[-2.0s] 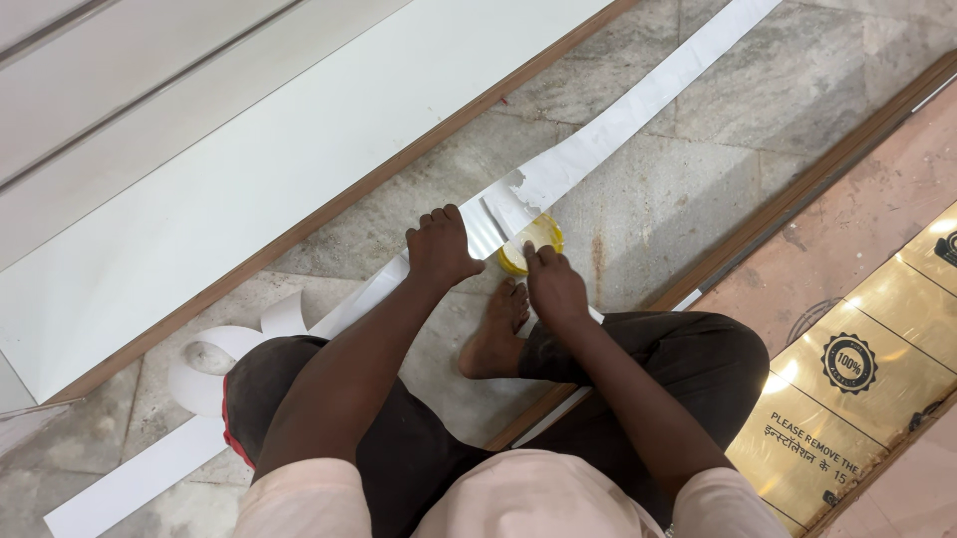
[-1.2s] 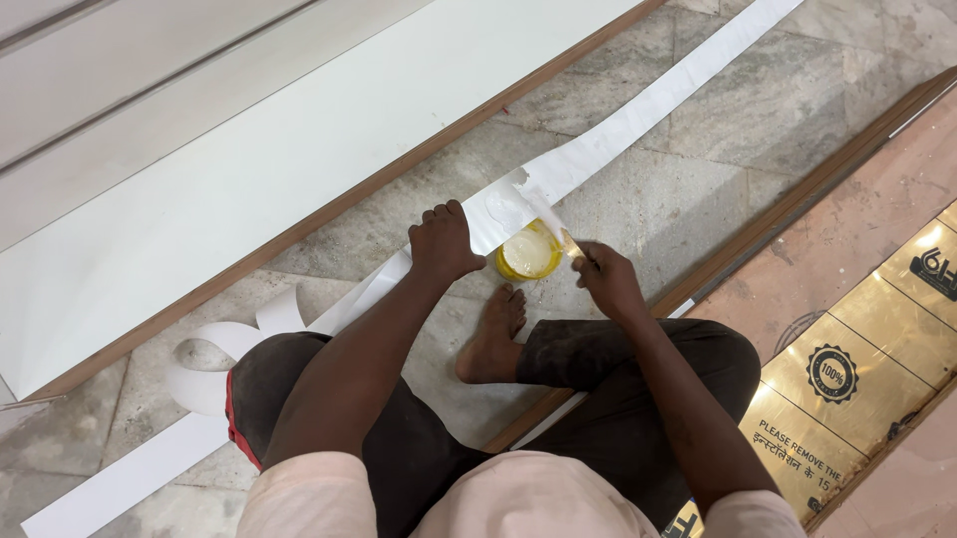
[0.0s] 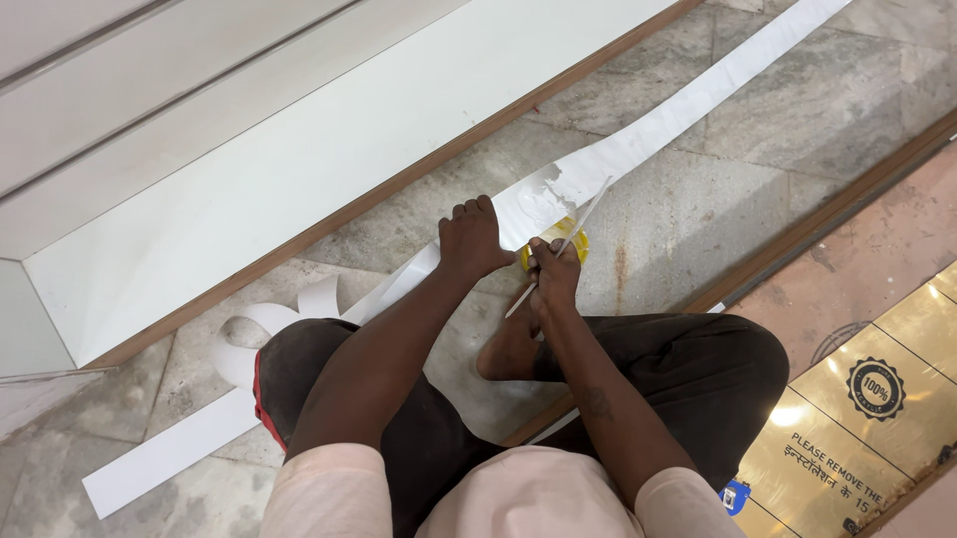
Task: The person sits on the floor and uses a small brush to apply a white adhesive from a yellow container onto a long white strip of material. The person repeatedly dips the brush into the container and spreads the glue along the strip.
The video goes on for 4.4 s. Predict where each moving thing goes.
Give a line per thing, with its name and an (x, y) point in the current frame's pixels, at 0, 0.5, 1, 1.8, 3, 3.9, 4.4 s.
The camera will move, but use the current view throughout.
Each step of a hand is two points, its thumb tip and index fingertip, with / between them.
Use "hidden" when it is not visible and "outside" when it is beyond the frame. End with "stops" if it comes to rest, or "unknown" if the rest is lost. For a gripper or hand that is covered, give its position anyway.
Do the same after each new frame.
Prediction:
long white strip: (522, 208) (503, 213) (481, 225) (485, 229) (489, 228) (492, 228) (500, 241)
small wooden-handled glue brush: (561, 250) (562, 242) (584, 238) (546, 248) (564, 216) (571, 253) (584, 158)
left hand: (511, 260)/(482, 212) (489, 271)/(457, 193) (461, 283)/(430, 220) (467, 286)/(436, 224) (473, 285)/(442, 221) (475, 286)/(444, 224) (483, 299)/(458, 235)
right hand: (535, 239)/(554, 247) (535, 230)/(557, 238) (588, 237)/(571, 239) (546, 252)/(540, 239) (557, 217)/(552, 207) (576, 269)/(567, 248) (587, 160)/(573, 159)

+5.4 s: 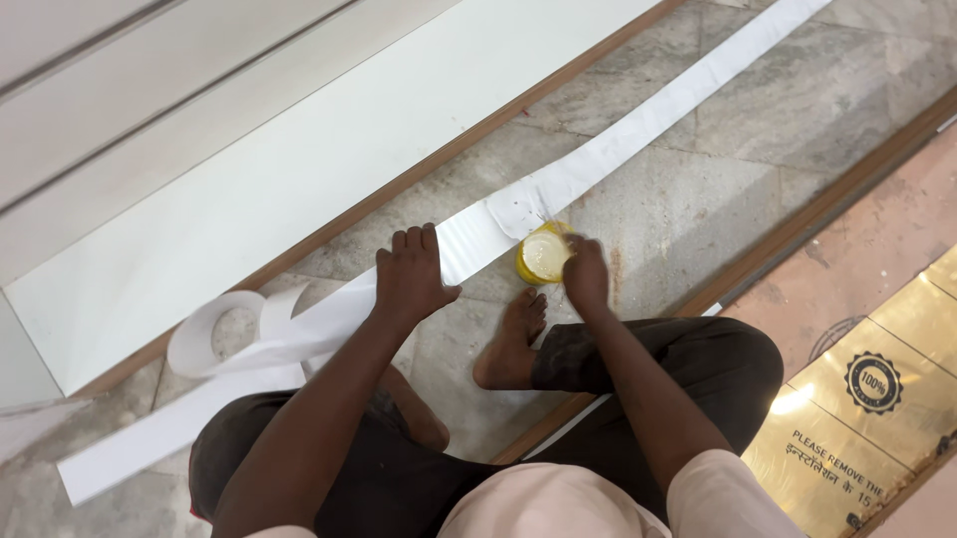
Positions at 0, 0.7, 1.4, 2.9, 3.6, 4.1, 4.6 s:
small wooden-handled glue brush: (568, 242) (572, 234) (571, 275) (584, 208) (642, 254) (580, 248) (603, 263)
right hand: (573, 259)/(568, 237) (579, 244)/(569, 224) (576, 285)/(562, 263) (587, 219)/(578, 196) (640, 253)/(632, 249) (562, 253)/(563, 257) (612, 264)/(606, 263)

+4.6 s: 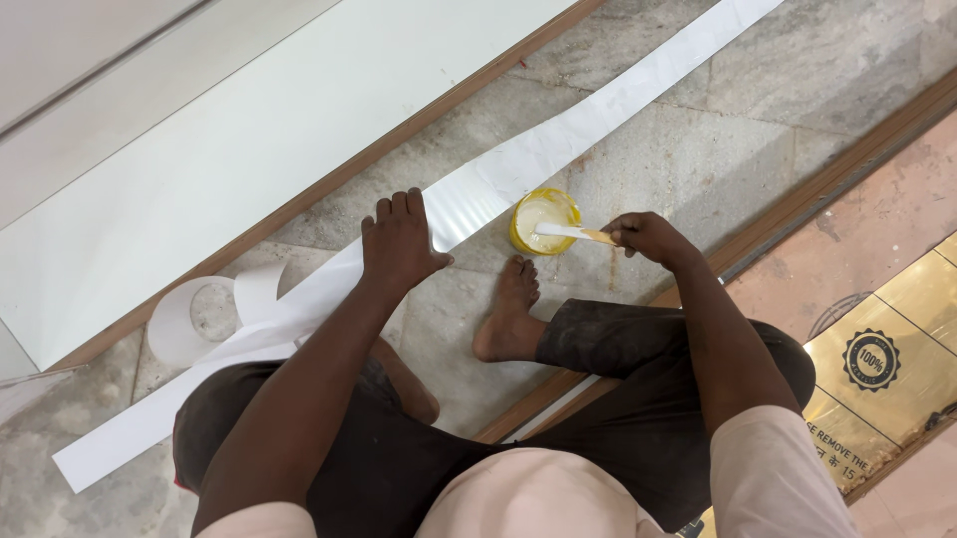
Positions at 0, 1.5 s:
right hand: (610, 237)/(605, 236) (590, 237)/(587, 238)

